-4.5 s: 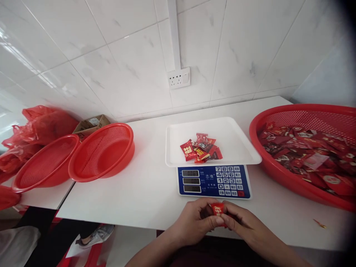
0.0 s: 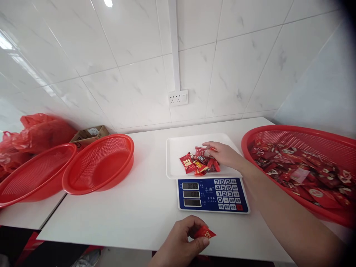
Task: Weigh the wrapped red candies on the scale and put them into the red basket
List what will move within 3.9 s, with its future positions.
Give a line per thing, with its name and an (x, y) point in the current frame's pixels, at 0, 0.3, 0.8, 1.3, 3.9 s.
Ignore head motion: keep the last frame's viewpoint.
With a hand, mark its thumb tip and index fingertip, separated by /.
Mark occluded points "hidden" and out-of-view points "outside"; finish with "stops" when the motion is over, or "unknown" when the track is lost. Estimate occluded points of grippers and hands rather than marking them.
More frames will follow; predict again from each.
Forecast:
small red candy with gold print: (205, 233) (207, 232) (208, 235) (213, 236) hidden
left hand: (211, 242)/(208, 235) (213, 240)/(211, 233) (216, 243)/(210, 231) (222, 247)/(215, 234) (156, 154)/(154, 150)
right hand: (208, 150)/(201, 146) (206, 147)/(200, 142) (227, 170)/(221, 164) (214, 236)/(226, 242) unknown

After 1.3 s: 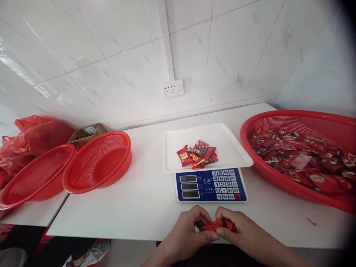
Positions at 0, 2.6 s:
left hand: (219, 236)/(213, 225) (151, 149)/(149, 145)

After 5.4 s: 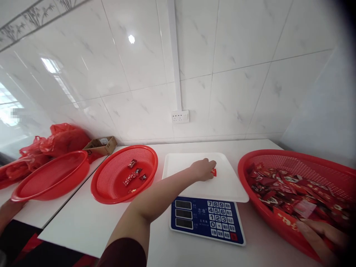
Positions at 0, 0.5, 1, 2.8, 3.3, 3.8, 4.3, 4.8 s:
small bright red candy: (214, 172) (185, 158) hidden hidden hidden hidden hidden hidden
pink candy packet: (305, 208) (305, 208) (305, 208) hidden (206, 181) (200, 188) stops
square red packet with gold emblem: hidden hidden hidden hidden (195, 178) (171, 182) (169, 182) (184, 178)
left hand: (211, 175)/(213, 169) (181, 162)/(185, 157) (159, 177)/(159, 172) (207, 249)/(210, 256) (204, 250)/(208, 256) (206, 253)/(208, 256) stops

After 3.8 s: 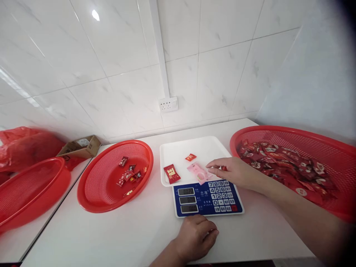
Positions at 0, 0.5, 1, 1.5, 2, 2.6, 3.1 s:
pink candy packet: (200, 173) (199, 172) (198, 171) (196, 165) stops
square red packet with gold emblem: (172, 174) (170, 173) (184, 167) stops
right hand: (209, 166)/(207, 169) (175, 180)/(169, 182) (204, 174)/(202, 178) (200, 165)/(199, 169) (205, 156)/(198, 151) unknown

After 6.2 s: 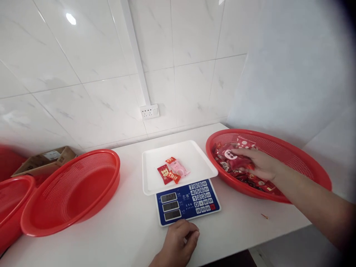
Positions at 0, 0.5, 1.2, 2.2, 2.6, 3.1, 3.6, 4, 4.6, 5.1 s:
maroon candy with round white label: (233, 156) (197, 226) (169, 164) (170, 161) stops
red candy with white floral pattern: (245, 144) (205, 206) (228, 208) (158, 174) (156, 165) stops
bright red candy with white label: hidden hidden hidden (213, 240) (214, 239) (214, 233) (207, 236) (201, 238) (166, 179) (162, 182)
red candy with gold lettering: hidden hidden hidden hidden hidden hidden (220, 259) (220, 257) (215, 242) (199, 223)
left hand: (196, 232)/(199, 236) (192, 215)/(187, 218) (168, 163)/(165, 159) (163, 179)/(160, 172) (184, 181)/(179, 165) (215, 233)/(208, 207) (210, 246)/(209, 239) (203, 238)/(204, 230) (167, 188)/(163, 179) (215, 247)/(209, 228)
right hand: (229, 151)/(227, 154) (191, 209)/(188, 208) (212, 207)/(209, 213) (207, 249)/(200, 242) (208, 247)/(201, 241) (207, 241)/(199, 231) (196, 238)/(185, 239) (201, 227)/(187, 235) (202, 219)/(190, 220) (206, 199)/(193, 199)

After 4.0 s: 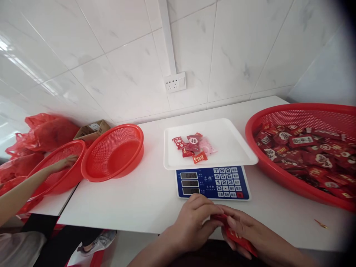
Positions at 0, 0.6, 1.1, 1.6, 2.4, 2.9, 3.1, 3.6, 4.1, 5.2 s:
bright red candy with white label: (219, 217) (187, 157) (183, 160) (183, 160) (183, 160) (183, 160) (183, 160) (183, 160) hidden (229, 217)
red candy with gold lettering: (239, 240) (235, 225) (220, 204) (217, 210) (195, 149) stops
left hand: (223, 220)/(226, 213) (187, 166)/(184, 157) (236, 232)/(231, 213) (214, 214)/(216, 210) (191, 208)/(193, 197) (178, 191)/(176, 178) (180, 195)/(182, 189) (208, 209)/(213, 206) (198, 159)/(194, 157) (195, 164)/(193, 155)
right hand: (222, 210)/(204, 210) (225, 203)/(209, 200) (234, 185)/(215, 181) (214, 212)/(207, 206) (219, 153)/(218, 150) (253, 188)/(253, 197) (246, 194)/(247, 203) (225, 210)/(232, 224) (226, 209)/(230, 222) (225, 210)/(212, 202)

